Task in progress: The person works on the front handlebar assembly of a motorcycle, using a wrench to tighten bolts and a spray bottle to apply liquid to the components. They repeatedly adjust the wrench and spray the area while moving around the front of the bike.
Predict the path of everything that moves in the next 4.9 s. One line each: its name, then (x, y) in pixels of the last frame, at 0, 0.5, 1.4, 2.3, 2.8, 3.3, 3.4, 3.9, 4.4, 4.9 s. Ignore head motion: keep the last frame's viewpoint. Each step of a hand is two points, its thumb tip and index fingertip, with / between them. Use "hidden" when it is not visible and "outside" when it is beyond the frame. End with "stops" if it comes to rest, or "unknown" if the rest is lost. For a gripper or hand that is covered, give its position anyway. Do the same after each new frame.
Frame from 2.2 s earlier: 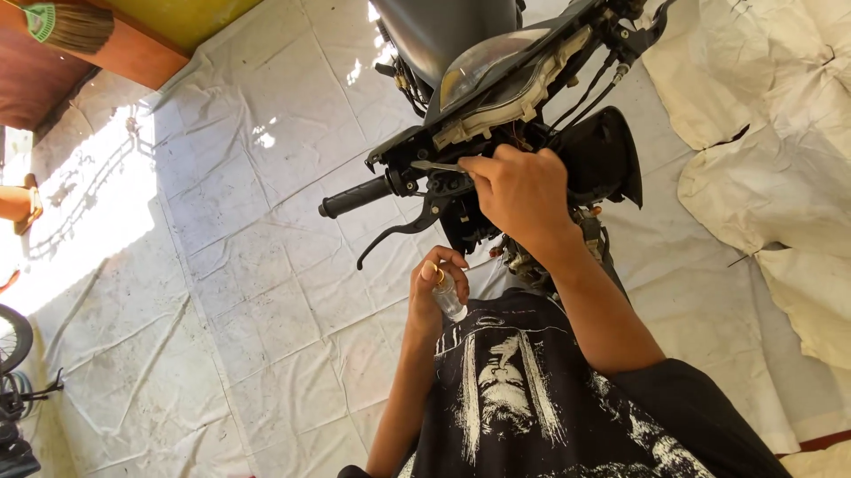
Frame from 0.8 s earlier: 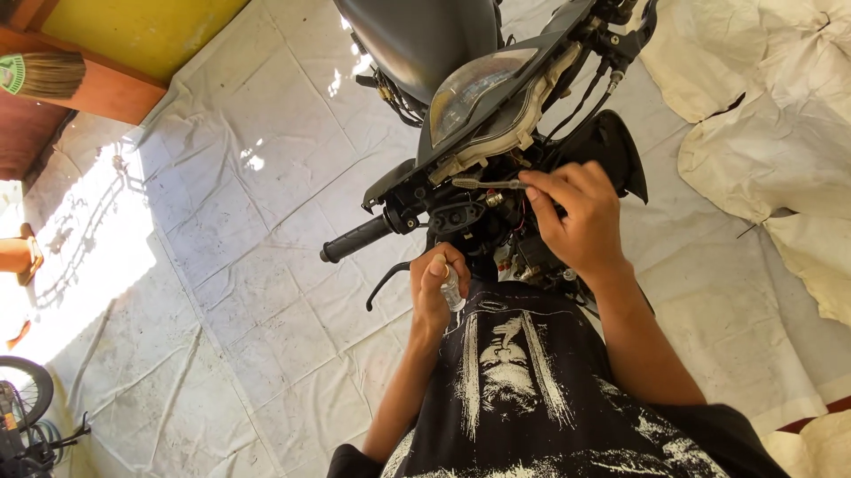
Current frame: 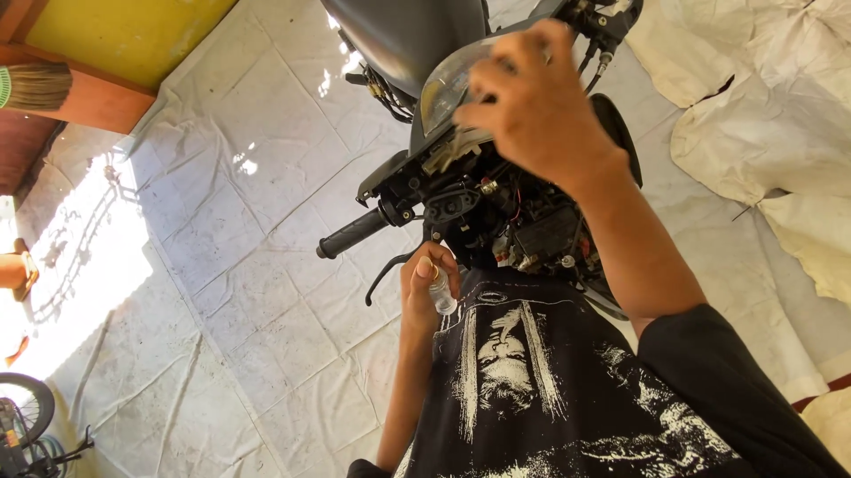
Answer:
slim grey toothbrush-like tool: (463, 127) (446, 157) (481, 132) (495, 128) (500, 123) (497, 142) (530, 125) (529, 132) (515, 128) (526, 124)
left hand: (424, 263)/(454, 269) (426, 259)/(456, 264) (418, 262)/(446, 247) (424, 261)/(447, 238) (424, 264)/(457, 252) stops
right hand: (477, 91)/(464, 104) (468, 126)/(455, 131) (493, 110)/(490, 120) (507, 106)/(501, 121) (508, 113)/(502, 123) (514, 118)/(507, 131) (541, 107)/(533, 113) (553, 107)/(547, 114) (543, 103)/(521, 113) (541, 108)/(542, 114)

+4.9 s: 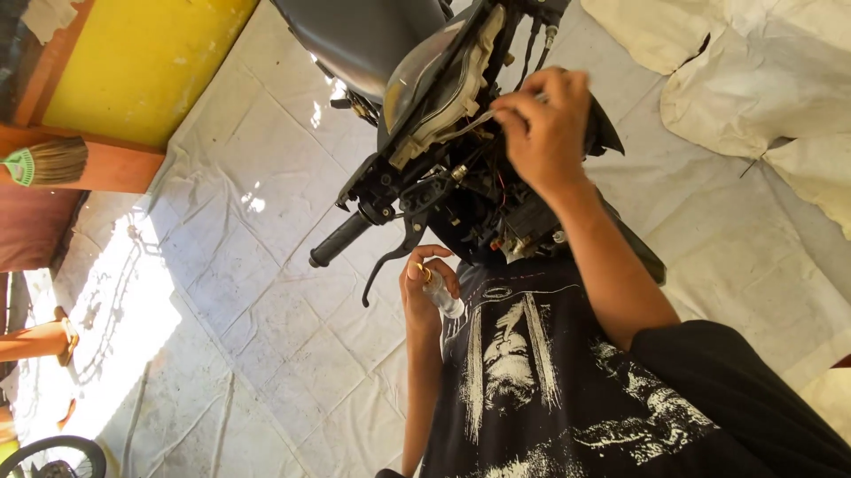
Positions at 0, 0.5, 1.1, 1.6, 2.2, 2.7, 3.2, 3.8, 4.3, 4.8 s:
slim grey toothbrush-like tool: (487, 117) (475, 128) (459, 145) (474, 139) (471, 150) (477, 167) (482, 174) (487, 174) (488, 176) (508, 177)
small clear spray bottle: (443, 295) (445, 266) (456, 260) (453, 272) (457, 278) (452, 292) (454, 292) (449, 277) (448, 286) (456, 295)
left hand: (412, 266)/(448, 255) (413, 229)/(458, 233) (407, 224)/(448, 239) (424, 240)/(460, 244) (434, 251)/(467, 251) (423, 263)/(459, 263) (432, 261)/(466, 264) (446, 242)/(473, 252) (454, 251)/(475, 266) (461, 259)/(481, 278)
right hand: (498, 99)/(500, 105) (471, 122)/(493, 119) (465, 136)/(481, 139) (487, 136)/(498, 132) (482, 149)/(496, 153) (490, 174)/(489, 178) (493, 191)/(489, 192) (501, 182)/(489, 186) (493, 183)/(492, 182) (523, 191)/(517, 195)

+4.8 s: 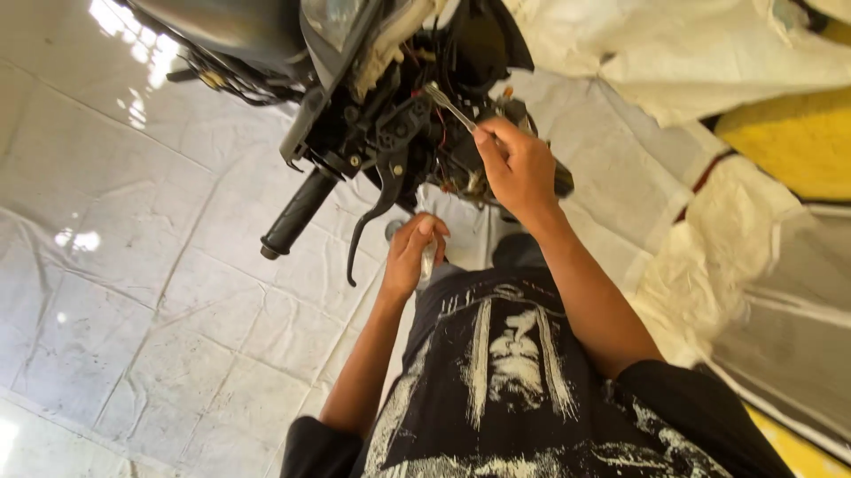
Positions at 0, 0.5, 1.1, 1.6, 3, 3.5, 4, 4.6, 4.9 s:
slim grey toothbrush-like tool: (464, 119) (541, 132) (540, 117) (535, 78) (291, 20) (270, 10) (307, 84) (291, 10) (297, 29)
small clear spray bottle: (428, 259) (480, 223) (509, 199) (489, 162) (334, 97) (338, 133) (365, 125) (346, 137) (351, 144)
left hand: (428, 219)/(449, 236) (451, 181)/(474, 185) (481, 170)/(503, 174) (467, 136)/(486, 138) (297, 86)/(344, 86) (309, 108)/(351, 118) (346, 96)/(378, 124) (332, 115)/(370, 133) (322, 117)/(365, 125)
right hand: (483, 131)/(475, 138) (559, 139)/(547, 147) (558, 123)/(549, 133) (556, 83)/(546, 90) (314, 12)/(299, 19) (298, 14)/(274, 4) (295, 79)/(296, 84) (323, 18)/(303, 19) (327, 35)/(306, 32)

